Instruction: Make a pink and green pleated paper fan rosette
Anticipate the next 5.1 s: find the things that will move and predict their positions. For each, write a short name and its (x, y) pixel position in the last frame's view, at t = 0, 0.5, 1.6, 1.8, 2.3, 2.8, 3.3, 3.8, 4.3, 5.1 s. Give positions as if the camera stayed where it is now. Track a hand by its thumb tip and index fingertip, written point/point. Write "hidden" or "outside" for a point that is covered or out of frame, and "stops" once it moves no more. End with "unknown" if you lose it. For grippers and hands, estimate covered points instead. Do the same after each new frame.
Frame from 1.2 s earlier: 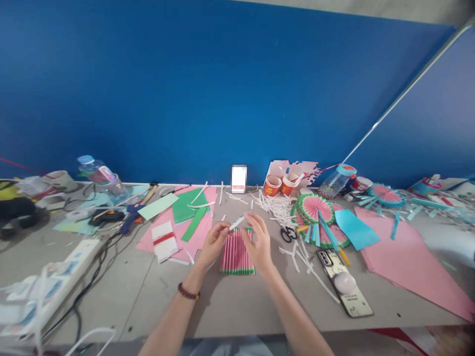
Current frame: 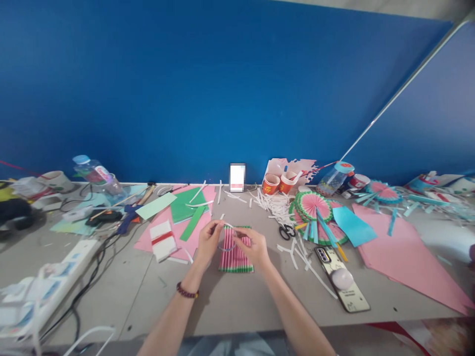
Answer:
thin roll of double-sided tape: (226, 236) (224, 237) (224, 237) (224, 235) (234, 228) (216, 237) (206, 242) (209, 243) (205, 242) (223, 257)
left hand: (223, 224)/(225, 225) (221, 222)/(223, 225) (220, 221)/(222, 225) (223, 223)/(221, 226) (239, 241)/(236, 245) (223, 237)/(227, 240) (215, 246)/(216, 246) (214, 246)/(217, 246) (216, 252)/(219, 250) (226, 269)/(231, 266)
right hand: (235, 238)/(232, 230) (234, 239)/(233, 229) (236, 235)/(234, 232) (236, 237)/(238, 232) (250, 225)/(254, 226) (248, 226)/(248, 226) (244, 229)/(243, 231) (248, 226)/(247, 228) stops

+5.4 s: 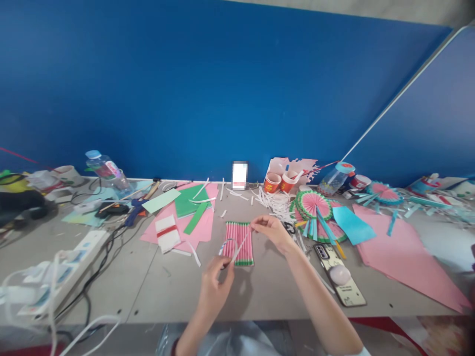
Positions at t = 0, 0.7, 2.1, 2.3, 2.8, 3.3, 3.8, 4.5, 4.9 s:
thin roll of double-sided tape: (229, 252) (252, 281) (261, 297) (260, 296) (250, 285) (248, 285) (230, 285) (237, 280) (241, 285)
pink pleated paper with green edges: (231, 241) (231, 241) (228, 241) (225, 242) (229, 247) (233, 248) (234, 248) (237, 246) (230, 253)
left hand: (231, 264)/(233, 266) (249, 290)/(250, 296) (224, 240)/(225, 221) (227, 236)/(228, 224) (231, 228)/(237, 232) (241, 238)/(243, 240) (238, 238)/(244, 239) (239, 241)/(243, 252) (232, 235)/(228, 222)
right hand: (252, 225)/(252, 226) (260, 245)/(259, 239) (256, 259)/(255, 253) (251, 259)/(250, 253) (239, 255)/(238, 254) (240, 255)/(238, 256) (243, 254)/(240, 253) (244, 246)/(242, 246) (241, 249)/(241, 238)

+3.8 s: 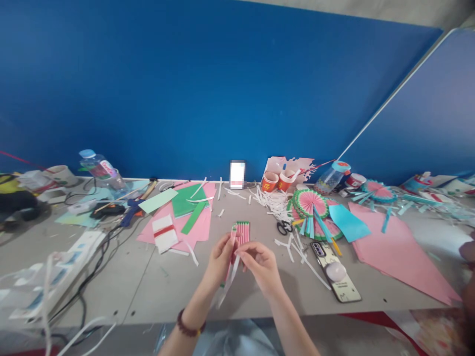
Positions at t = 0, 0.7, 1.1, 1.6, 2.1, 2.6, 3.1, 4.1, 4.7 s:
thin roll of double-sided tape: (228, 284) (235, 279) (238, 283) (238, 280) (237, 273) stops
pink pleated paper with green edges: (232, 247) (235, 245) (227, 252) (233, 234) (234, 241) (235, 247) stops
left hand: (236, 237)/(242, 238) (236, 240)/(240, 251) (230, 234)/(225, 221) (223, 231)/(215, 217) (227, 236)/(224, 225) (230, 239)/(229, 233) stops
right hand: (240, 252)/(238, 252) (242, 245)/(239, 245) (238, 247)/(238, 236) (234, 252)/(233, 252) (234, 247)/(230, 245) (235, 242)/(240, 230) stops

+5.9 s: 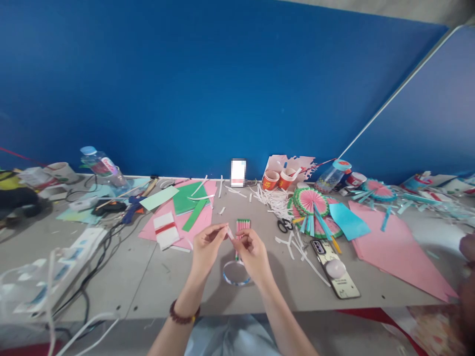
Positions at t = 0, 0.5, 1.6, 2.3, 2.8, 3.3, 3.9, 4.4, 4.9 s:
thin roll of double-sided tape: (237, 272) (236, 272) (236, 267) (236, 266) (237, 266) (233, 257) stops
pink pleated paper with green edges: (234, 240) (233, 240) (231, 241) (231, 241) (230, 241) (227, 239) (229, 240) (230, 239) (222, 237)
left hand: (226, 229)/(227, 225) (227, 230)/(226, 227) (223, 231)/(224, 234) (222, 232)/(224, 236) (230, 242)/(232, 247) (222, 235)/(225, 236) (224, 234)/(226, 239) (228, 239)/(229, 235) (223, 237)/(224, 233)
right hand: (234, 240)/(236, 237) (234, 240)/(231, 239) stops

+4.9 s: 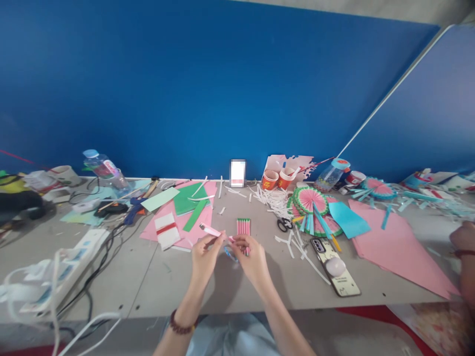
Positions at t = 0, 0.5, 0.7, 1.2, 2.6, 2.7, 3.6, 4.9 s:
thin roll of double-sided tape: (233, 254) (240, 261) (241, 264) (242, 265) (239, 248) (235, 246) (231, 248) (235, 242)
pink pleated paper with green edges: (223, 236) (221, 236) (221, 236) (222, 235) (205, 233) (203, 231) (206, 225) (203, 250)
left hand: (223, 236)/(224, 232) (221, 232)/(221, 231) (220, 232)/(220, 231) (226, 240)/(226, 233) (227, 241)/(225, 237) (225, 240)/(223, 235) (226, 240)/(224, 236) (230, 246)/(229, 245)
right hand: (232, 244)/(232, 242) (234, 243)/(234, 242) (233, 243)/(232, 243) (233, 242)/(233, 244) (233, 247)/(231, 243) (233, 246)/(233, 239) (234, 248)/(232, 250) (237, 249)/(234, 254)

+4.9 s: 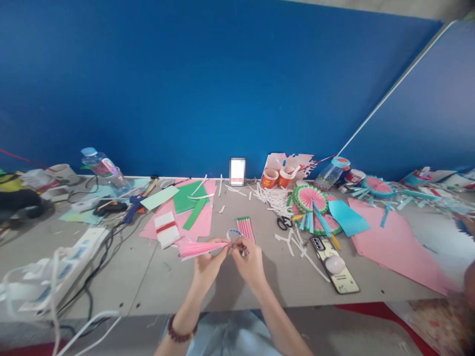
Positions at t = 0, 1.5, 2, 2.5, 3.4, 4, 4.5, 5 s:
thin roll of double-sided tape: (235, 240) (269, 220) stops
pink pleated paper with green edges: (203, 248) (215, 219) (221, 217) (223, 219) (231, 217) (235, 219) stops
left hand: (230, 244)/(229, 244) (236, 228)/(235, 225) (239, 224)/(240, 223) (239, 228)/(237, 223) (219, 213)/(221, 213) (228, 217)/(228, 218) (230, 218)/(235, 220) (231, 220)/(232, 221)
right hand: (237, 247)/(234, 252) (263, 219)/(263, 224) (239, 223)/(240, 227) (235, 229)/(236, 231) (249, 220)/(251, 227) (244, 223)/(240, 216) (241, 225)/(235, 219) (241, 225)/(234, 220)

